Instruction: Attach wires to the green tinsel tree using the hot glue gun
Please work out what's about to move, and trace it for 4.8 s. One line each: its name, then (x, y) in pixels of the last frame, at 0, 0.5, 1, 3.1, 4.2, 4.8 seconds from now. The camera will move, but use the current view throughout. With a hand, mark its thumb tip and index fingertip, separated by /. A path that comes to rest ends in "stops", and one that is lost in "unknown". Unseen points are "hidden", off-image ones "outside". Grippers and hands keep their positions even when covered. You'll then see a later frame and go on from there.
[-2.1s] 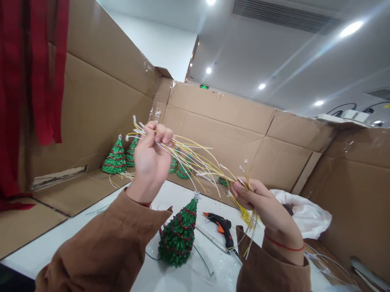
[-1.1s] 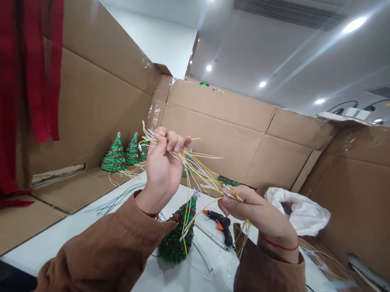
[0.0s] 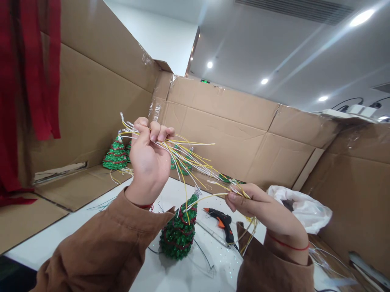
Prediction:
large bunch of yellow and white wires: (169, 147) (170, 148) (162, 144) (142, 121) hidden (132, 186)
small bunch of yellow and white wires: (243, 199) (231, 197) (201, 214) (266, 179) hidden hidden
left hand: (144, 116)/(148, 130) (147, 118)/(148, 130) (138, 116)/(137, 128) (141, 100)/(147, 115) unknown
right hand: (225, 196)/(234, 214) (214, 199)/(222, 217) (201, 227)/(209, 240) (254, 180)/(261, 181) (300, 174)/(300, 169) (279, 168)/(275, 166)

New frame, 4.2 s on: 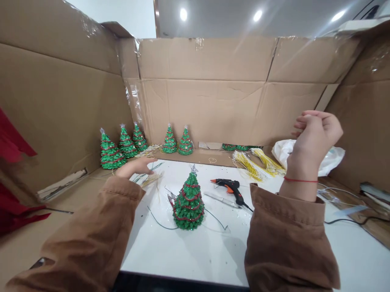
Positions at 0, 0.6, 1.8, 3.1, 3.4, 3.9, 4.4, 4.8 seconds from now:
yellow and white LED wire pair: hidden hidden hidden (204, 137) (209, 145) (188, 173) (189, 181) (189, 180)
right hand: (304, 122)/(304, 117) (279, 122)/(274, 121) (245, 130)/(241, 130) (215, 136)/(217, 144) (214, 142)/(220, 154) (216, 146)/(218, 162) (215, 160)/(220, 172) (226, 150)/(221, 166)

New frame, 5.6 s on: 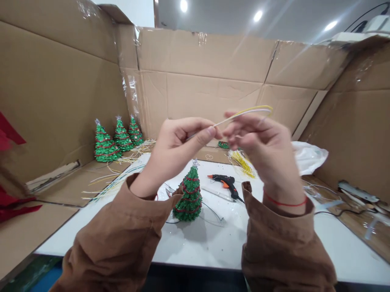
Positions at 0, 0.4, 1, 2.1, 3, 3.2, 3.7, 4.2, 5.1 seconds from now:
yellow and white LED wire pair: (235, 116) (259, 118) (301, 124) (241, 182) (235, 189) (233, 184) (229, 192) (227, 198) (227, 207)
left hand: (216, 130)/(218, 140) (230, 139)/(222, 157) (229, 138)/(223, 158) (192, 176)/(195, 166) (192, 173)/(196, 167) (190, 171)/(196, 167) (190, 171)/(196, 168) stops
right hand: (243, 123)/(235, 123) (230, 128)/(223, 132) (222, 126)/(218, 134) (208, 177)/(206, 178) (203, 182)/(201, 182) (206, 179)/(202, 180) (202, 186)/(198, 183) (200, 189)/(195, 186) (200, 190)/(195, 188)

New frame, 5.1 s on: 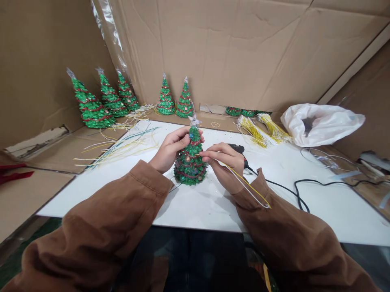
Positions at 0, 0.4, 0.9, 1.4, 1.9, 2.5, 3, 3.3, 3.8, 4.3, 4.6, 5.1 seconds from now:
green tinsel Christmas tree with star: (191, 159) (190, 160) (190, 160) (191, 160) (191, 158) (191, 160) (193, 172) (192, 174) stops
yellow and white LED wire pair: (238, 177) (237, 179) (227, 191) (236, 165) (230, 164) (221, 165) (218, 145) (206, 146) (201, 149) (178, 195) stops
left hand: (194, 137)/(201, 135) (193, 136)/(202, 134) (195, 138)/(203, 135) (196, 138)/(204, 135) (194, 135)/(200, 133) (195, 136)/(202, 134) (203, 141)/(206, 137) (197, 131)/(198, 143) (198, 146)/(200, 154) (195, 146)/(200, 153) stops
right hand: (204, 157)/(198, 156) (202, 160)/(196, 157) (201, 164)/(193, 160) (204, 155)/(204, 156) (219, 164)/(222, 159) (214, 162)/(204, 159) (222, 149)/(220, 140) (214, 146)/(210, 140) (205, 143)/(205, 140) (198, 150)/(196, 150) (206, 141)/(199, 145) (200, 150)/(199, 153)

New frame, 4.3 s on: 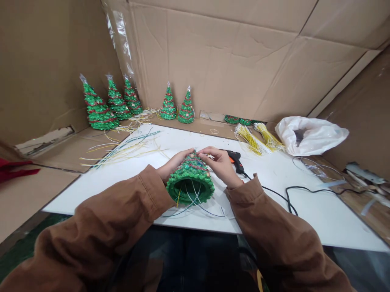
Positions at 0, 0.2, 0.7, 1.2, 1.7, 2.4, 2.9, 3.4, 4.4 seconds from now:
green tinsel Christmas tree with star: (191, 178) (191, 177) (191, 178) (188, 169) (191, 167) (184, 164) (185, 164) (190, 176) (196, 180)
yellow and white LED wire pair: (179, 196) (180, 195) (180, 198) (181, 192) (181, 189) (181, 183) (182, 194) (186, 227) (177, 228)
left hand: (196, 151)/(201, 158) (195, 150)/(199, 157) (195, 151)/(200, 159) (188, 145)/(190, 152) (185, 144)/(184, 152) (179, 142)/(186, 148) (180, 139)/(181, 147) (193, 137)/(194, 147) (202, 141)/(202, 149)
right hand: (199, 155)/(197, 155) (206, 147)/(200, 151) (200, 155)/(199, 158) (199, 186)/(189, 180) (186, 184)/(187, 190) (184, 202)/(179, 196) (177, 221)/(177, 215) (220, 148)/(219, 151) (204, 157)/(205, 160)

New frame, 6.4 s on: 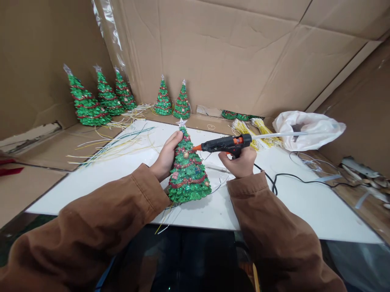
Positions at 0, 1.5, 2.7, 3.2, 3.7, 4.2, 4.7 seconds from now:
yellow and white LED wire pair: (164, 221) (171, 223) (180, 222) (174, 219) (173, 222) (171, 217) hidden
right hand: (223, 152)/(228, 152) (223, 150)/(230, 151) (224, 150)/(230, 151) (228, 145)/(233, 146) (226, 154)/(231, 156) (224, 152)/(236, 155) (225, 152)/(236, 155)

